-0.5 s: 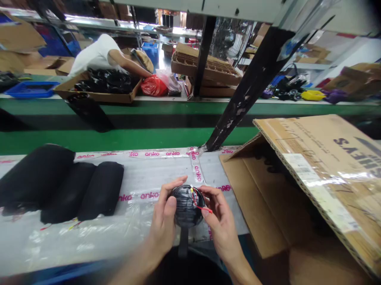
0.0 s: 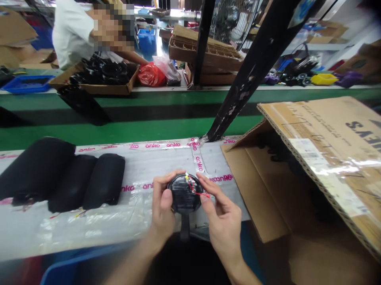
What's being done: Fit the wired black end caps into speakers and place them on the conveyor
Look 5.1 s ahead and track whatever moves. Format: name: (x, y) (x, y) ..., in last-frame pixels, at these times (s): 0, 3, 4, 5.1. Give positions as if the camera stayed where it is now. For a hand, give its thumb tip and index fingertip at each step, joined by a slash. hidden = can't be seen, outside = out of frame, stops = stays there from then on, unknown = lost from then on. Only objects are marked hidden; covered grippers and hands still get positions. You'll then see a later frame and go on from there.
black cylindrical fabric speaker: (185, 198) (118, 101) stops
black cylindrical fabric speaker: (105, 181) (182, 206) (191, 176) (188, 180)
left hand: (166, 188)/(175, 180) (164, 173)/(193, 181) (192, 185)/(179, 155) (182, 186)/(180, 170)
right hand: (201, 194)/(197, 182) (178, 231)/(191, 181) (197, 180)/(198, 164) (192, 187)/(199, 162)

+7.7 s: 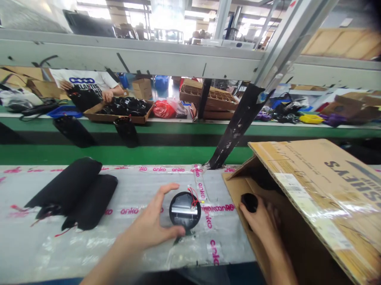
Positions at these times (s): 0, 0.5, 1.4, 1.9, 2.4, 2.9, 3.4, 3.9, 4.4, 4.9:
black cylindrical fabric speaker: (185, 212) (188, 213) (190, 216) (191, 216) (191, 216) (181, 217) (184, 218) stops
black end cap with strap: (249, 203) (214, 204) (216, 203) (213, 207) (211, 207) (196, 209) (185, 213) stops
left hand: (184, 225)/(178, 189) (196, 200)/(198, 201) (197, 204)/(202, 205) (198, 204)/(203, 209) (197, 206)/(202, 204) (185, 209)/(188, 203) (177, 203)/(188, 194) (171, 206)/(183, 196) (173, 206)/(186, 194) (175, 242)/(185, 194)
right hand: (240, 202)/(250, 194) (221, 201)/(206, 203) (222, 214)/(211, 186) (215, 218)/(208, 189) (208, 214)/(208, 185) (198, 228)/(198, 190) (190, 222)/(195, 191) (197, 217)/(197, 202) (198, 217)/(199, 204) (198, 213)/(197, 204)

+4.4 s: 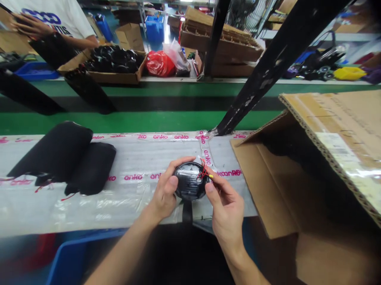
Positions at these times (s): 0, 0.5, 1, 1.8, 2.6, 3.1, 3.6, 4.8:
black cylindrical fabric speaker: (190, 184) (190, 182) (192, 184) (190, 183) (157, 90) (139, 82) stops
black cylindrical fabric speaker: (51, 150) (51, 150) (51, 150) (51, 150) (51, 150) (51, 150) (122, 166) (199, 187)
black end cap with strap: (190, 180) (191, 179) (192, 180) (191, 180) (153, 76) (133, 61) stops
left hand: (176, 174)/(191, 160) (181, 206)/(190, 160) (176, 173)/(193, 163) (175, 192)/(182, 160) (164, 93)/(160, 88) (93, 132)/(70, 105) (120, 184)/(134, 142) (195, 195)/(188, 167)
right hand: (205, 183)/(206, 170) (206, 179)/(204, 170) (198, 203)/(204, 171) (262, 163)/(261, 153) (255, 155)/(257, 154) unknown

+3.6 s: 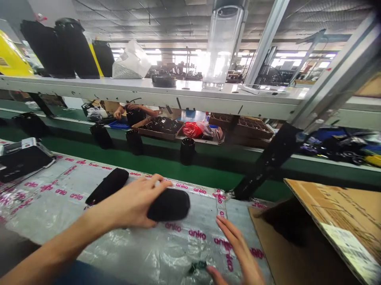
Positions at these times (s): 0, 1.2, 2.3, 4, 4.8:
black cylindrical fabric speaker: (160, 205) (216, 251) (214, 251) (215, 251) (220, 255)
black end cap with strap: hidden (288, 229) (288, 229) (283, 241) (248, 254)
left hand: (153, 220)/(172, 188) (210, 260)/(206, 224) (203, 258)/(207, 223) (217, 226)/(214, 232) (231, 248)/(230, 250)
right hand: (213, 259)/(215, 225) (217, 262)/(229, 236) (217, 267)/(225, 231) (274, 245)/(281, 250) (249, 272)/(238, 238)

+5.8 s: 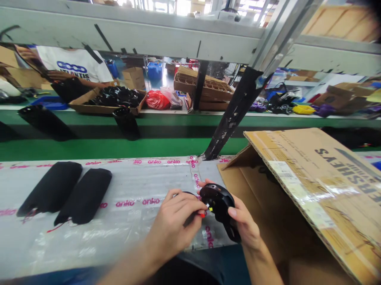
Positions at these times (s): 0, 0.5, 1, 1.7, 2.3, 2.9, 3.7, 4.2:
black cylindrical fabric speaker: (188, 212) (189, 210) (192, 212) (190, 209) (189, 211) (191, 213) (179, 216) (190, 215)
black end cap with strap: (218, 203) (221, 206) (219, 209) (219, 208) (216, 212) (206, 215) (177, 213) (189, 213)
left hand: (198, 208)/(209, 210) (201, 208)/(209, 210) (203, 214)/(205, 208) (197, 213)/(205, 215) (196, 209)/(200, 213) (198, 209)/(197, 210) (168, 200)/(179, 187) (195, 205)/(199, 206)
right hand: (227, 208)/(209, 186) (222, 219)/(215, 187) (221, 224)/(211, 188) (223, 220)/(213, 191) (215, 242)/(210, 190) (206, 250)/(203, 191) (169, 229)/(197, 191) (182, 220)/(202, 194)

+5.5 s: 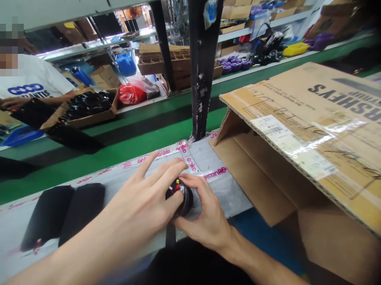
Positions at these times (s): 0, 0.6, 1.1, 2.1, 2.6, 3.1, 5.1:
black cylindrical fabric speaker: (177, 203) (182, 203) (175, 207) (177, 208) (175, 206) (176, 205) (119, 124)
black end cap with strap: (179, 198) (184, 199) (176, 203) (177, 204) (175, 202) (176, 202) (115, 117)
left hand: (170, 196)/(180, 201) (178, 194)/(174, 198) (158, 203)/(165, 184) (160, 212)/(161, 194) (169, 227)/(165, 185) (161, 191)/(178, 181) (124, 120)/(120, 117)
right hand: (174, 212)/(180, 182) (173, 214)/(180, 185) (181, 224)/(185, 189) (192, 201)/(190, 187) (190, 199)/(186, 187) (190, 206)/(186, 187) unknown

